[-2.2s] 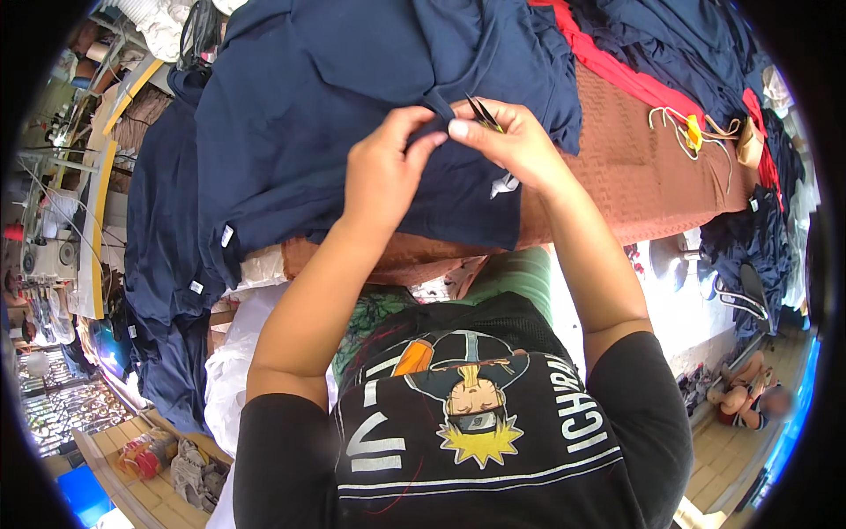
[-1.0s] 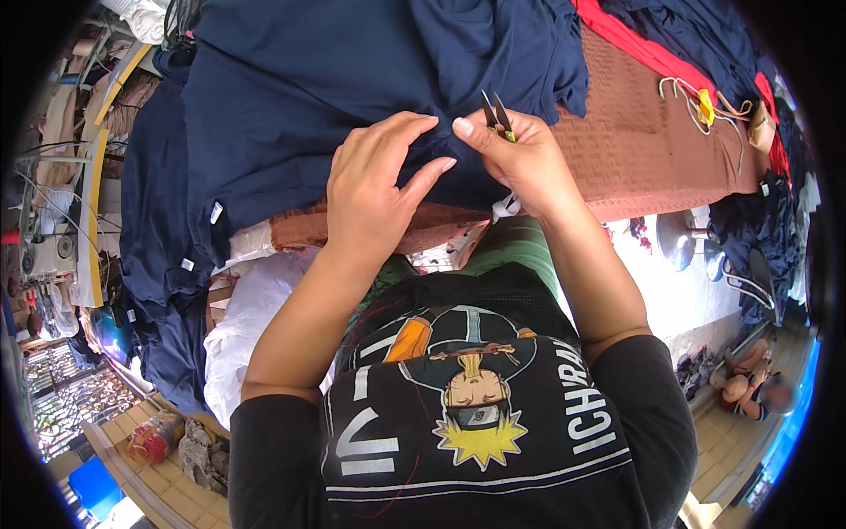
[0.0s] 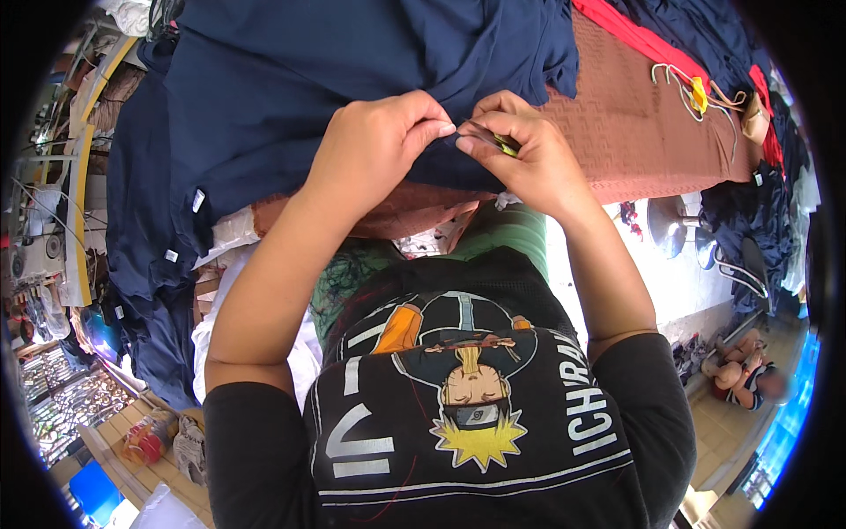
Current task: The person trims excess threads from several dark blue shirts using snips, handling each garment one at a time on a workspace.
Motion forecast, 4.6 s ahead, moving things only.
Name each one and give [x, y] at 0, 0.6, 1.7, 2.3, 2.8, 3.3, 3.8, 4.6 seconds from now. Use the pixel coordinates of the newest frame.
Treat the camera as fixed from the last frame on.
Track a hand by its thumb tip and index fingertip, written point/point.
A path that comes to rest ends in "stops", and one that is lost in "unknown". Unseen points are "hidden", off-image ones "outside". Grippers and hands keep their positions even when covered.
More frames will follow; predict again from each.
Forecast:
yellow-green thread snips: [494, 140] [504, 122] [464, 131] [464, 98] [475, 111] [493, 124] [475, 148] [450, 168]
navy shirt with logo patch: [407, 63] [398, 69] [392, 84] [388, 77] [389, 77] [388, 84] [386, 89] [380, 93]
left hand: [438, 129]/[434, 119] [438, 126]/[436, 123] [394, 160]/[386, 142] [416, 151]/[406, 134] [413, 130]/[406, 123] [371, 238]/[359, 228] [405, 191]/[395, 177] [399, 195]/[399, 183]
right hand: [462, 148]/[464, 132] [482, 138]/[491, 116] [442, 139]/[450, 125] [431, 111]/[444, 119] [455, 116]/[471, 96] [473, 127]/[489, 114] [463, 161]/[467, 134] [448, 177]/[446, 160]

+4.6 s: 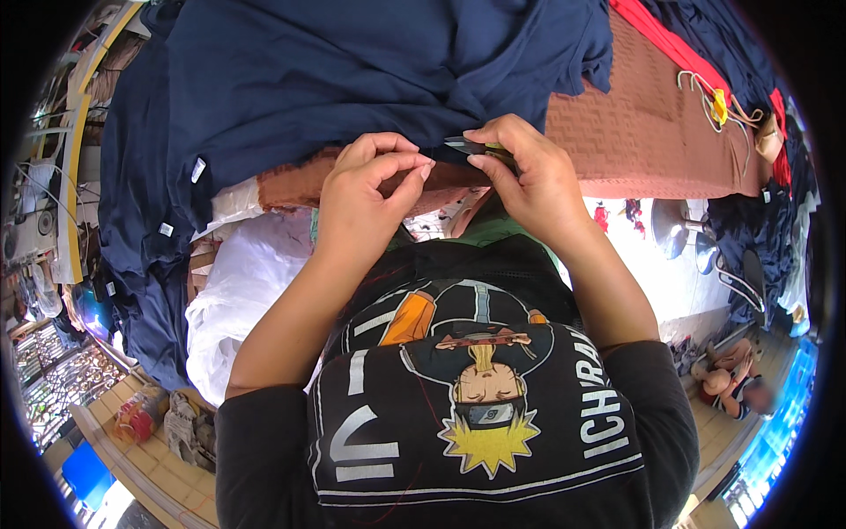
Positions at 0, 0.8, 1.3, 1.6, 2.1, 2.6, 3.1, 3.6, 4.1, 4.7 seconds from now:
yellow-green thread snips: [481, 149] [476, 116] [481, 100] [478, 106] [593, 83] [615, 78] [590, 79] [594, 78] [546, 77] [545, 97]
navy shirt with logo patch: [412, 61] [412, 54] [406, 21] [412, 25] [444, 50] [444, 50] [444, 50] [430, 24] [456, 8] [454, 9]
left hand: [423, 173]/[423, 160] [437, 175]/[443, 164] [344, 73]/[368, 77] [349, 80]/[373, 89] [332, 200]/[348, 183] [459, 162]/[470, 149] [374, 199]/[370, 189] [421, 112]/[444, 100] [423, 142]/[451, 133] [459, 107]/[455, 85]
right hand: [478, 159]/[478, 140] [472, 126]/[472, 107] [473, 114]/[471, 82] [471, 119]/[470, 93] [572, 84]/[589, 60] [598, 81]/[610, 54] [575, 83]/[584, 57] [571, 78]/[580, 57] [495, 71]/[490, 100] [495, 96]/[486, 112]

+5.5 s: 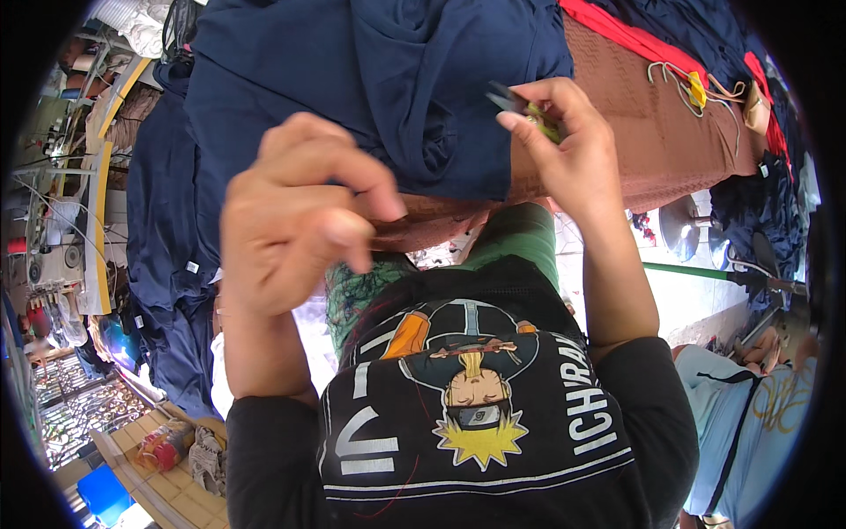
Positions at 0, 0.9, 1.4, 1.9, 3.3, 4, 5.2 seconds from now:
yellow-green thread snips: [527, 112] [516, 110] [570, 158] [549, 157] [482, 147] [625, 138] [646, 28]
navy shirt with logo patch: [403, 82] [394, 66] [427, 68] [417, 79] [396, 73] [338, 23] outside
left hand: [370, 234]/[347, 246] [420, 142]/[430, 121] [410, 144]/[408, 118] [415, 148]/[414, 124] [425, 164]/[425, 158] [381, 412]/[409, 384] [244, 84]/[246, 53]
right hand: [503, 116]/[521, 97] [479, 112]/[483, 117] [545, 159]/[552, 154] [524, 161]/[529, 149] [467, 178]/[467, 153] [576, 170]/[554, 143] outside/[629, 18]

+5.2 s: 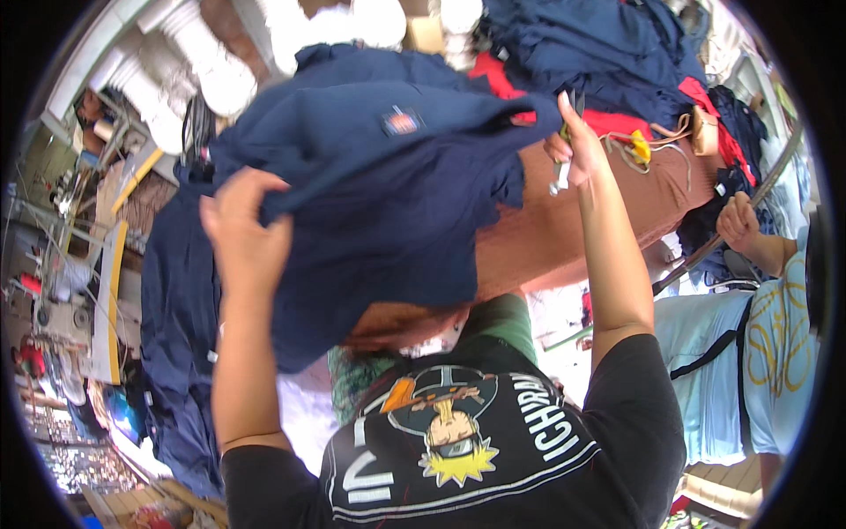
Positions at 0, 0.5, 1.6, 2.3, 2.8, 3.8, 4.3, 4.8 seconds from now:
yellow-green thread snips: [571, 122] [570, 187] [444, 208] [493, 181] [450, 223] [467, 219] [451, 224] [463, 207]
navy shirt with logo patch: [377, 132] [362, 212] [360, 204] [361, 197] [371, 206] [361, 200] [353, 201] [357, 211]
left hand: [272, 210]/[274, 185] [343, 308]/[324, 284] [388, 225]/[389, 228] [401, 248]/[395, 240] [405, 233]/[404, 226] [419, 214]/[419, 214] [416, 205]/[415, 205] [326, 234]/[347, 271]
right hand: [560, 95]/[557, 117] [545, 183]/[546, 185] [428, 214]/[437, 195] [472, 189]/[479, 179] [430, 230]/[426, 220] [456, 222]/[462, 209] [445, 229]/[449, 218] [453, 219]/[456, 199]

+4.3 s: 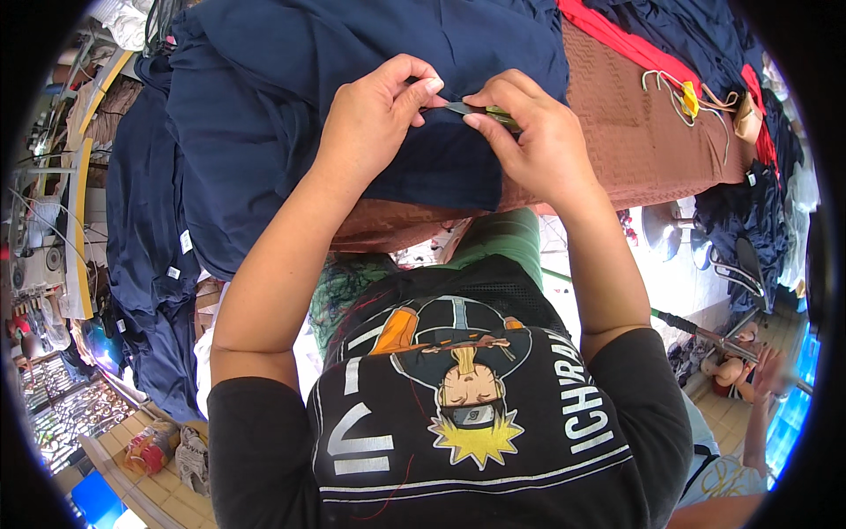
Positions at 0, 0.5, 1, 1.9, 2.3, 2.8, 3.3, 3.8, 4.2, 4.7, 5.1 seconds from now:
yellow-green thread snips: [484, 114] [505, 95] [544, 88] [456, 147] [531, 217] [464, 160] [479, 163] [480, 163] [470, 161] [500, 148] [483, 132]
navy shirt with logo patch: [346, 69] [354, 63] [331, 102] [359, 109] [354, 118] [356, 122] [355, 123] [357, 124] [354, 114] [354, 114] [356, 121]
left hand: [437, 81]/[434, 82] [286, 100]/[327, 166] [324, 159]/[305, 144] [369, 130]/[387, 123] [375, 136]/[376, 125] [420, 168]/[428, 138] [426, 161]/[425, 157] [435, 188]/[440, 160] [428, 173]/[429, 145] [423, 185]/[427, 157] [448, 183]/[443, 174]
right hand: [474, 118]/[482, 105] [488, 107]/[499, 83] [526, 84]/[521, 60] [444, 149]/[438, 134] [502, 231]/[502, 224] [440, 179]/[442, 176] [456, 171]/[448, 172] [455, 172]/[448, 174] [441, 174]/[441, 169] [466, 156]/[458, 159] [455, 142]/[448, 152]

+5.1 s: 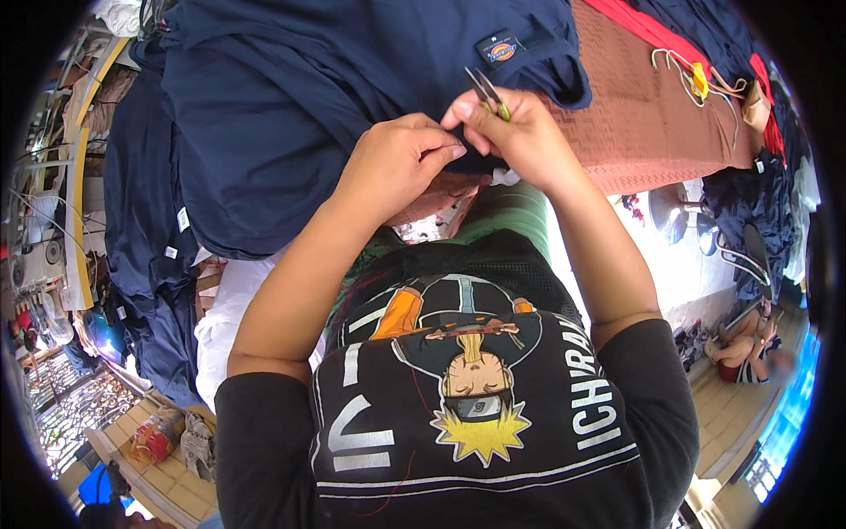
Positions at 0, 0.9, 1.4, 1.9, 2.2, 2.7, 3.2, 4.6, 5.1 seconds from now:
yellow-green thread snips: [490, 97] [476, 149] [500, 124] [465, 147] [475, 144] [463, 145] [506, 119] [489, 114] [478, 82]
navy shirt with logo patch: [357, 86] [355, 86] [354, 91] [354, 90] [355, 89] [356, 89] [347, 101] [347, 101] [338, 54]
left hand: [454, 150]/[449, 141] [448, 134]/[443, 138] [413, 188]/[403, 155] [417, 134]/[415, 143] [417, 128]/[416, 136] [425, 133]/[421, 135] [309, 235]/[298, 225] [351, 204]/[341, 170] [413, 115]/[392, 81]
right hand: [461, 105]/[454, 117] [473, 159]/[477, 142] [481, 137]/[480, 116] [444, 161]/[442, 138] [445, 153]/[449, 138] [450, 154]/[463, 141] [483, 140]/[485, 113] [473, 127]/[468, 99] [436, 95]/[436, 89]

